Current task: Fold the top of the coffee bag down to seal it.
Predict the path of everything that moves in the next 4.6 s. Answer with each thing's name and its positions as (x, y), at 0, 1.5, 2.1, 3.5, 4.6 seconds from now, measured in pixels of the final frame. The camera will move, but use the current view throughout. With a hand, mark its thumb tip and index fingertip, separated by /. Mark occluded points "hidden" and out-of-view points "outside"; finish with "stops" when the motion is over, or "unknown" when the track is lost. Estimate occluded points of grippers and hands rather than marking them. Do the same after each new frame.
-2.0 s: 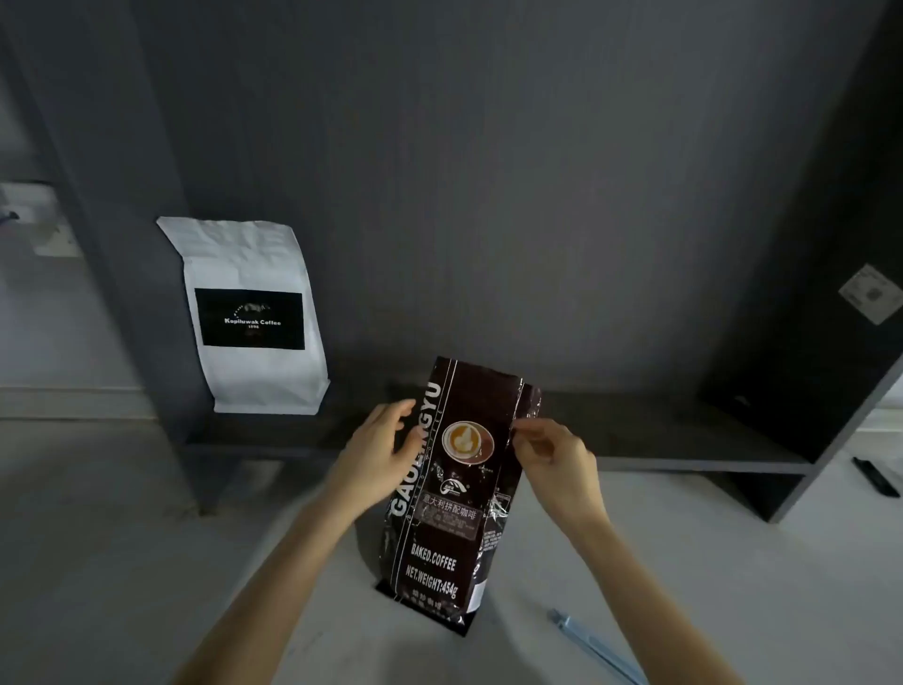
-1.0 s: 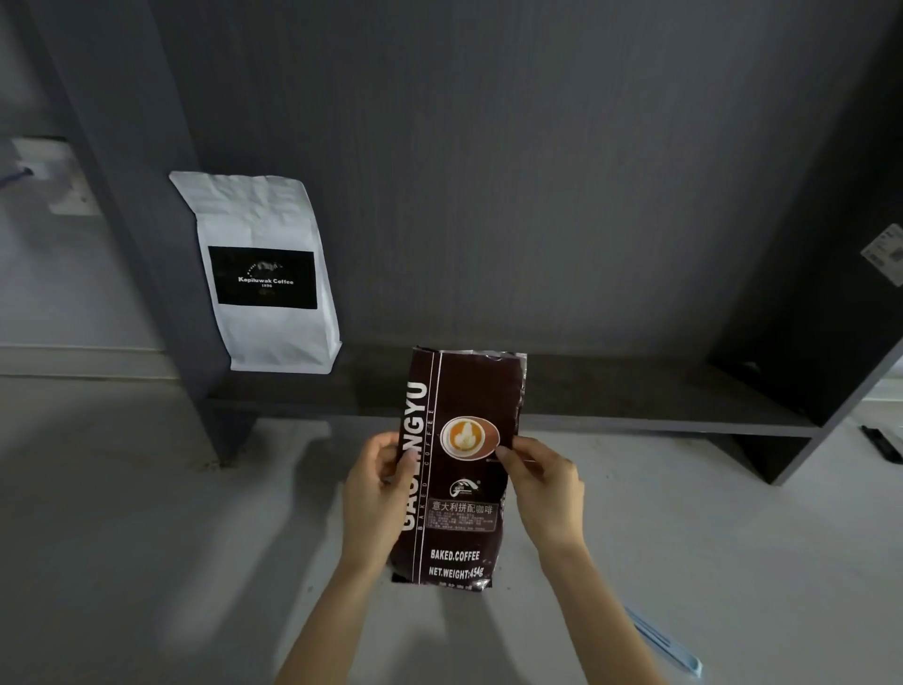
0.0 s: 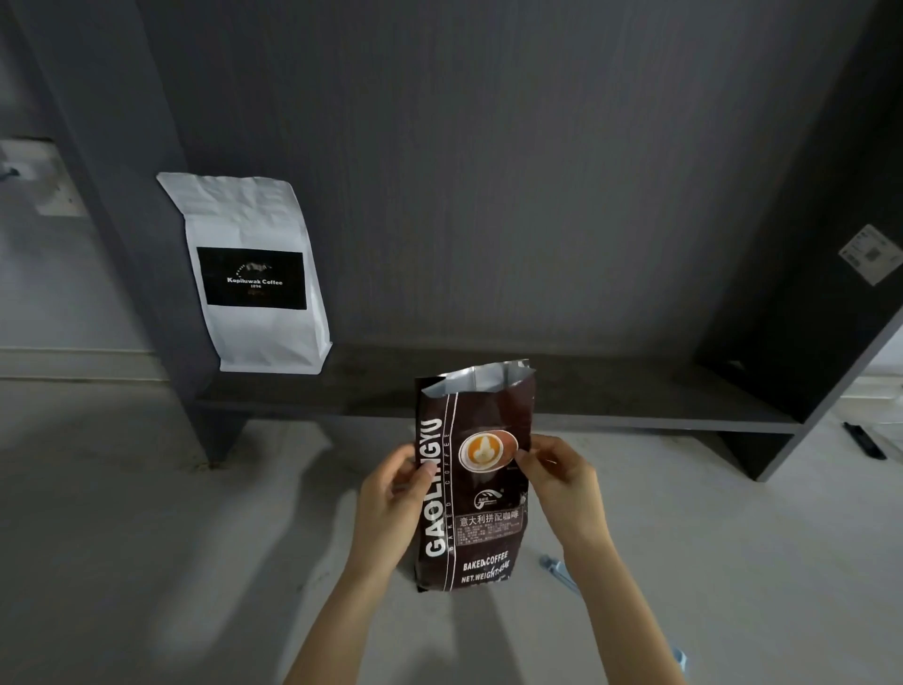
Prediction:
dark brown coffee bag: (473, 480) (466, 513) (466, 519) (461, 456) (457, 449)
left hand: (434, 459)/(442, 453) (437, 478)/(441, 451) (432, 483)/(438, 464) (427, 418)/(429, 400) (467, 490)/(472, 473)
right hand: (516, 446)/(513, 442) (509, 478)/(515, 429) (504, 486)/(514, 500) (497, 421)/(500, 412) (551, 486)/(548, 472)

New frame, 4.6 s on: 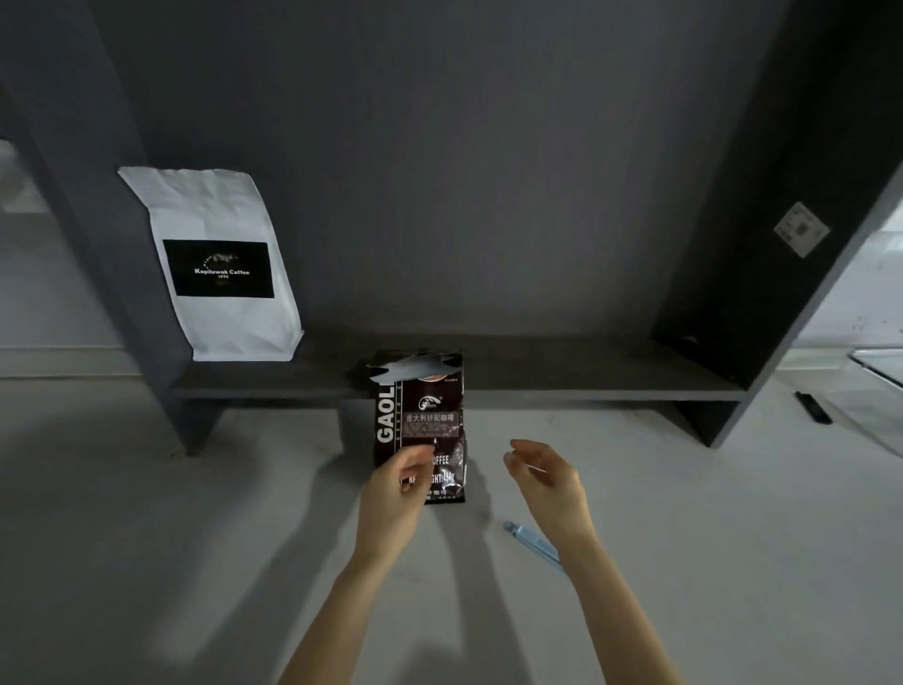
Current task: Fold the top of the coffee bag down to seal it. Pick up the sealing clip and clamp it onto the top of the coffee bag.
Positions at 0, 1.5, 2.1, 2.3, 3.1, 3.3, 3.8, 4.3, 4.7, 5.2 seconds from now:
dark brown coffee bag: (420, 424) (420, 424) (420, 424) (420, 424) (420, 424) (420, 424) (420, 424) (420, 424) (424, 428) (428, 453)
light blue sealing clip: (542, 547) (493, 504) (414, 502) (419, 493) (395, 478) (398, 477) (446, 374) (495, 333) (497, 345) (459, 401)
left hand: (429, 461)/(435, 447) (452, 490)/(459, 478) (348, 473)/(368, 472) (351, 463)/(374, 460) (327, 456)/(343, 449) (334, 452)/(349, 444) (349, 362)/(369, 360) (369, 343)/(370, 337) (387, 370)/(387, 356) (390, 416)/(391, 404)
right hand: (506, 454)/(505, 442) (531, 510)/(517, 512) (421, 520)/(412, 499) (424, 513)/(414, 489) (452, 497)/(434, 489) (463, 490)/(443, 483) (512, 395)/(496, 387) (540, 355)/(530, 347) (542, 372)/(531, 364) (515, 409)/(503, 399)

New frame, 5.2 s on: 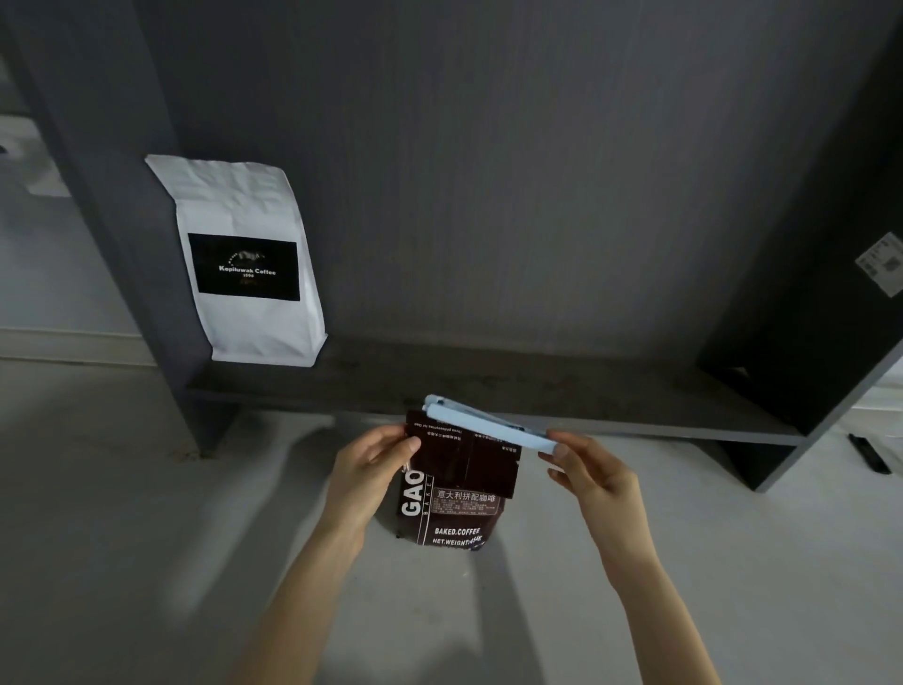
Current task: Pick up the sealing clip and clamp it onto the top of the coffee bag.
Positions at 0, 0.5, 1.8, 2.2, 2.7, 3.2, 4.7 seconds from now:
dark brown coffee bag: (456, 484) (455, 512) (449, 519) (448, 519) (449, 518) (450, 520) (433, 405)
light blue sealing clip: (490, 425) (466, 460) (444, 466) (443, 468) (443, 468) (445, 471) (431, 331)
left hand: (418, 441)/(419, 428) (413, 471)/(418, 455) (407, 472)/(406, 446) (402, 465)/(396, 454) (395, 465)/(395, 458) (398, 463)/(393, 466) (391, 440)/(388, 403)
right hand: (555, 446)/(544, 434) (534, 466)/(523, 450) (517, 468)/(511, 454) (516, 469)/(513, 458) (518, 470)/(513, 457) (518, 471)/(515, 459) (483, 451)/(478, 409)

